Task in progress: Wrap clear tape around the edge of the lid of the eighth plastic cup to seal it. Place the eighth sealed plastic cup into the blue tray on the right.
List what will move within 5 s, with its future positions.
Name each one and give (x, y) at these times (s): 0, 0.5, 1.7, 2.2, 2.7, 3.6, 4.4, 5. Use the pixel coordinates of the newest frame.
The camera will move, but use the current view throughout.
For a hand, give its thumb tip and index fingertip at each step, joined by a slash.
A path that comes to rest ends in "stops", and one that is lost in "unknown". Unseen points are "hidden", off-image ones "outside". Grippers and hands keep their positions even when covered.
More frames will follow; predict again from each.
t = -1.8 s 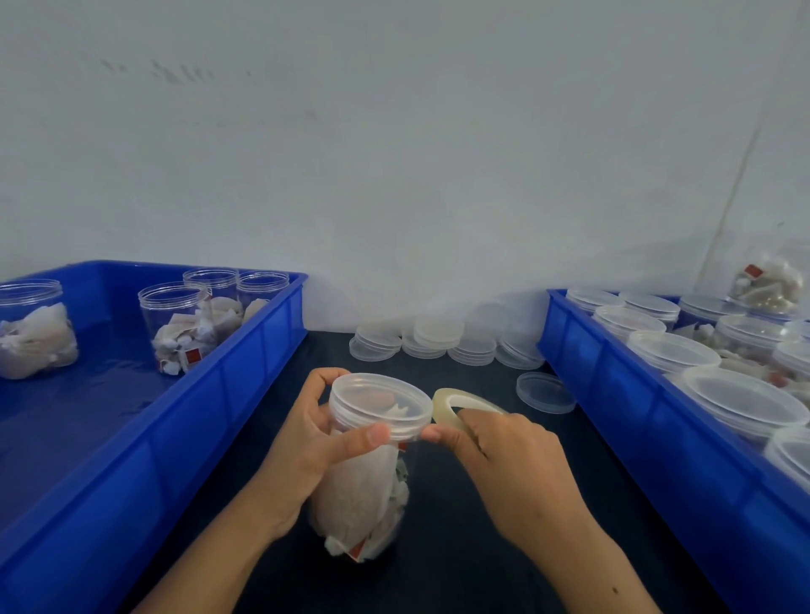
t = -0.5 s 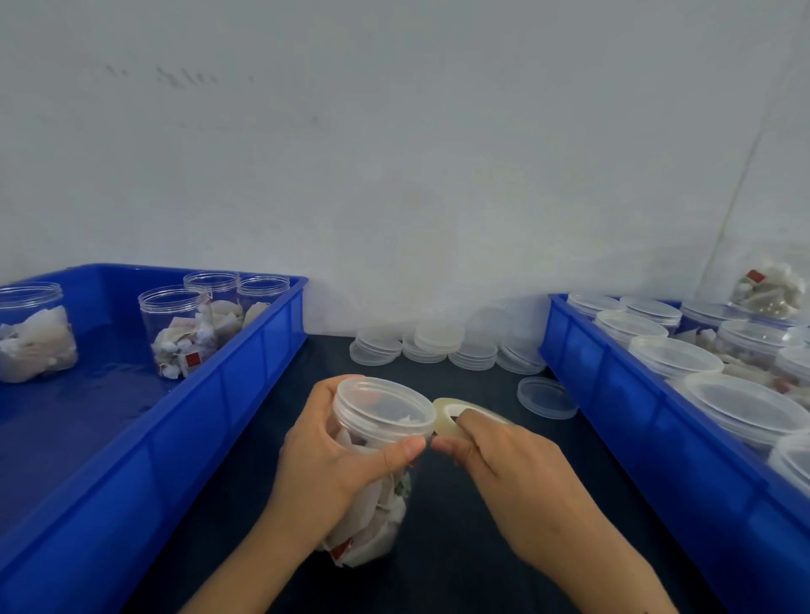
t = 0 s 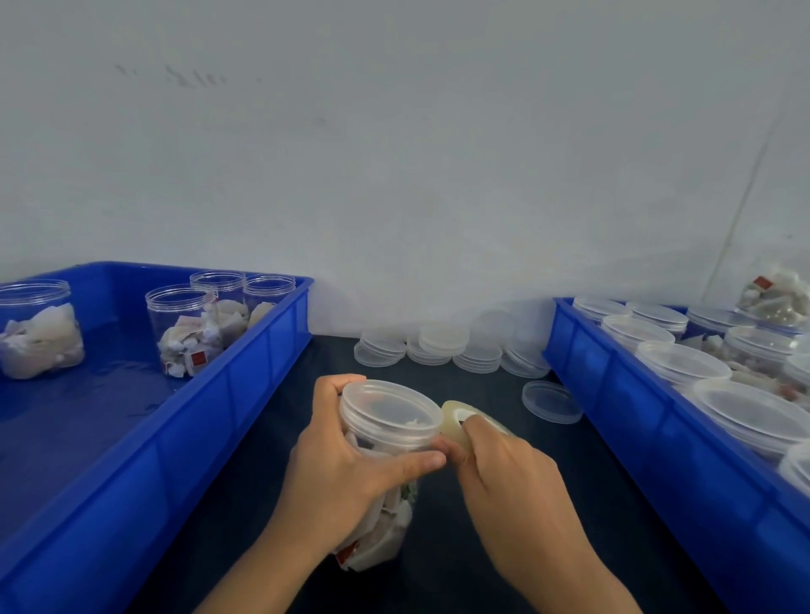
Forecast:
clear lidded plastic cup of tea bags: (382, 473) (368, 458) (390, 434) (413, 438) (479, 540) (404, 458) (460, 413) (726, 172)
roll of clear tape: (473, 428) (447, 456) (461, 439) (467, 436) (576, 396) (451, 480) stops
left hand: (446, 477)/(379, 377) (433, 472)/(380, 378) (457, 468)/(382, 374) (471, 467)/(388, 372) (540, 597)/(462, 434) (457, 460)/(382, 376) (464, 423)/(404, 360) (694, 194)/(589, 173)
right hand: (435, 428)/(456, 445) (422, 444)/(441, 486) (452, 433)/(466, 469) (457, 432)/(463, 465) (568, 392)/(564, 429) (441, 420)/(419, 412) (456, 381)/(436, 346) (686, 172)/(649, 158)

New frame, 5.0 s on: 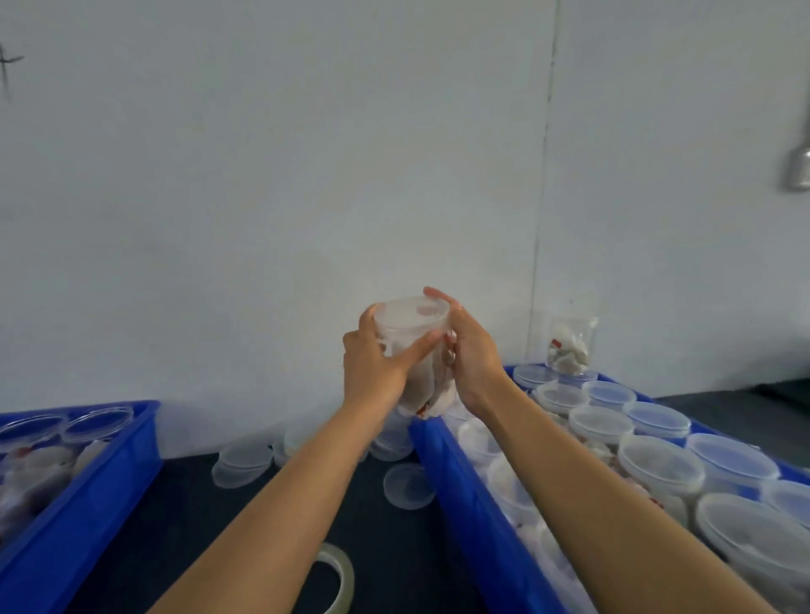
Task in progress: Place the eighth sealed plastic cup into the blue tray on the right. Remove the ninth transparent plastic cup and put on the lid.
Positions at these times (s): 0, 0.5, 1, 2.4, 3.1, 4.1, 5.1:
clear lidded plastic cup of tea bags: (415, 354) (520, 366) (514, 410) (509, 417) stops
clear plastic cup of tea bags: (30, 479) (30, 479) (30, 479) (30, 479) outside (120, 397) (235, 527)
left hand: (442, 331)/(385, 301) (540, 358)/(501, 336) (530, 410)/(484, 391) (35, 518)/(41, 517) outside (73, 401)/(32, 376) (254, 571)/(175, 503)
right hand: (447, 303)/(421, 293) (537, 325)/(530, 318) (525, 390)/(529, 386) (125, 507)/(100, 502) outside (74, 414)/(124, 361) (242, 532)/(251, 499)

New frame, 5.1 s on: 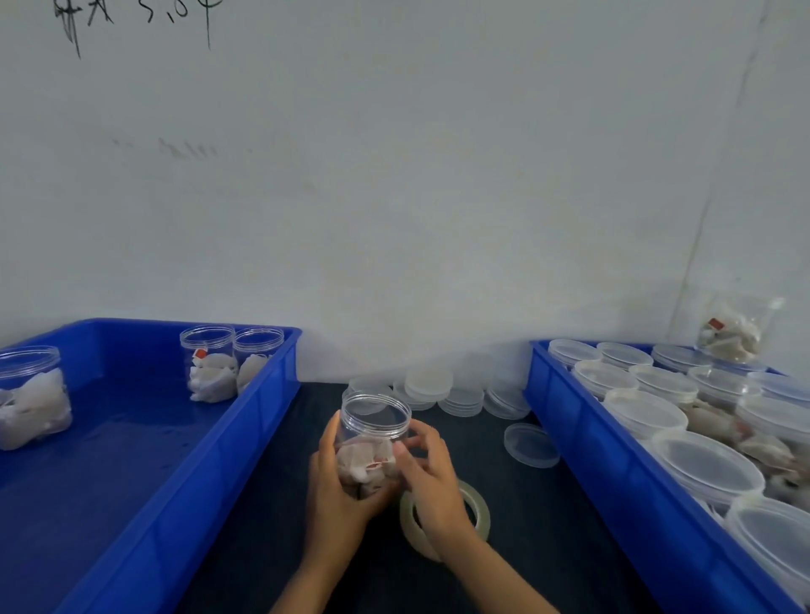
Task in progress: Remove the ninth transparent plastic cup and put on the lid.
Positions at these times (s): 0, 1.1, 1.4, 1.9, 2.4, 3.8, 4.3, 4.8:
clear plastic cup of tea bags: (371, 447) (371, 441) (369, 446) (412, 484) (409, 499) (398, 525) (397, 496) (384, 490)
translucent round plastic lid: (532, 444) (467, 435) (464, 449) (482, 469) (463, 475) (439, 499) (454, 489) (431, 466)
left hand: (400, 485)/(340, 411) (398, 481)/(344, 431) (384, 468)/(342, 443) (407, 508)/(374, 438) (400, 522)/(376, 439) (375, 471)/(421, 535) (405, 519)/(372, 449) (371, 485)/(386, 469)
right hand: (392, 449)/(398, 423) (475, 437)/(475, 419) (478, 463)/(474, 445) (495, 450)/(446, 452) (447, 469)/(453, 420) (413, 503)/(401, 435) (432, 468)/(426, 448) (419, 475)/(425, 417)

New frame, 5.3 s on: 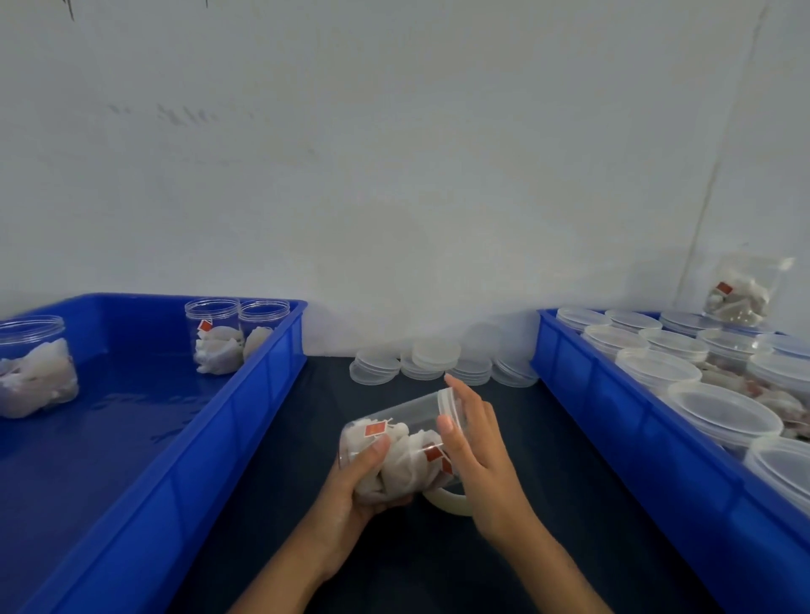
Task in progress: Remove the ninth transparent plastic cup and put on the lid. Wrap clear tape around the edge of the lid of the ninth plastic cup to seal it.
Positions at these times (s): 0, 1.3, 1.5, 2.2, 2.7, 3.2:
roll of clear tape: (453, 494) (451, 446) (441, 457) (447, 477) (445, 467) (458, 488)
clear plastic cup of tea bags: (400, 449) (366, 433) stops
translucent round plastic lid: (453, 427) (363, 390) stops
left hand: (400, 444)/(400, 422) (386, 433)/(357, 401) (448, 492)/(456, 417) (415, 467)/(417, 460) (412, 455)/(410, 511) (426, 461)/(437, 487)
right hand: (440, 413)/(443, 374) (441, 451)/(447, 465) (446, 436)/(433, 451) (471, 462)/(455, 493) (478, 442)/(439, 459) (474, 421)/(435, 462)

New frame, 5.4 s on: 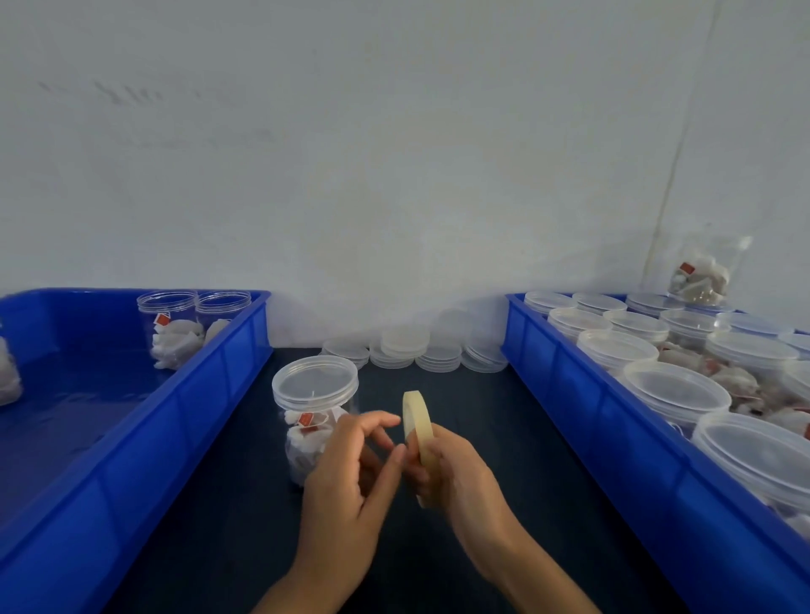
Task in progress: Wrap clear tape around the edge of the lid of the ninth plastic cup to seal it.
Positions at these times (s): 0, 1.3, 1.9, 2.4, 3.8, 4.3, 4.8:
roll of clear tape: (419, 443) (408, 458) (418, 440) (415, 452) (444, 461) (436, 460) (418, 482)
clear plastic cup of tea bags: (318, 420) (318, 420) (318, 420) (318, 420) (369, 461) (360, 468) (331, 463)
translucent round plastic lid: (315, 381) (315, 381) (315, 381) (315, 381) (390, 400) (374, 407) (345, 400)
left hand: (409, 447)/(407, 424) (385, 466)/(393, 459) (380, 450)/(387, 427) (372, 428)/(359, 434) (405, 449)/(356, 359) (421, 472)/(352, 377) (380, 440)/(324, 373)
right hand: (416, 441)/(406, 453) (384, 485)/(387, 423) (408, 453)/(392, 475) (405, 446)/(404, 465) (419, 427)/(428, 450) (393, 433)/(403, 453) (398, 446)/(405, 382)

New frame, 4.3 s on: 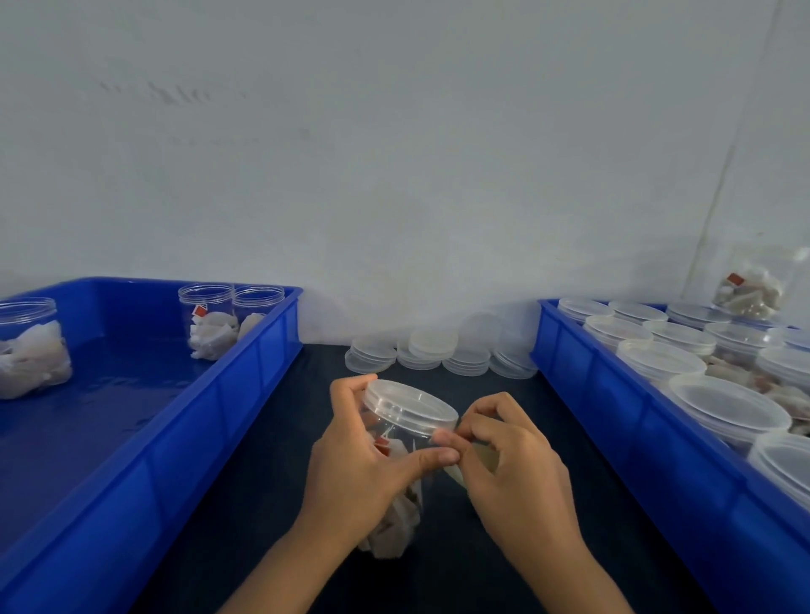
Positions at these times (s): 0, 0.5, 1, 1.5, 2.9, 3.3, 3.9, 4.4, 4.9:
roll of clear tape: (473, 463) (454, 485) (474, 427) (471, 436) (431, 458) (447, 445) (469, 433) (469, 445) (451, 454)
clear plastic cup of tea bags: (399, 466) (370, 459) (377, 470) (390, 476) (364, 449) (370, 457) (383, 472) (392, 467) (378, 460)
translucent round plastic lid: (411, 406) (382, 398) (394, 407) (407, 414) (386, 403) (386, 400) (402, 411) (409, 405) (388, 401)
left hand: (461, 474)/(389, 375) (419, 439)/(362, 369) (420, 445)/(376, 379) (432, 458)/(374, 385) (423, 447)/(370, 382) (420, 437)/(370, 385) (434, 445)/(396, 394) (397, 407)/(394, 377) (430, 446)/(371, 375)
right hand: (430, 433)/(439, 455) (434, 447)/(443, 382) (454, 424)/(456, 451) (454, 436)/(457, 447) (423, 438)/(428, 471) (432, 435)/(468, 491) (445, 432)/(461, 465) (439, 428)/(468, 479) (421, 445)/(441, 482)

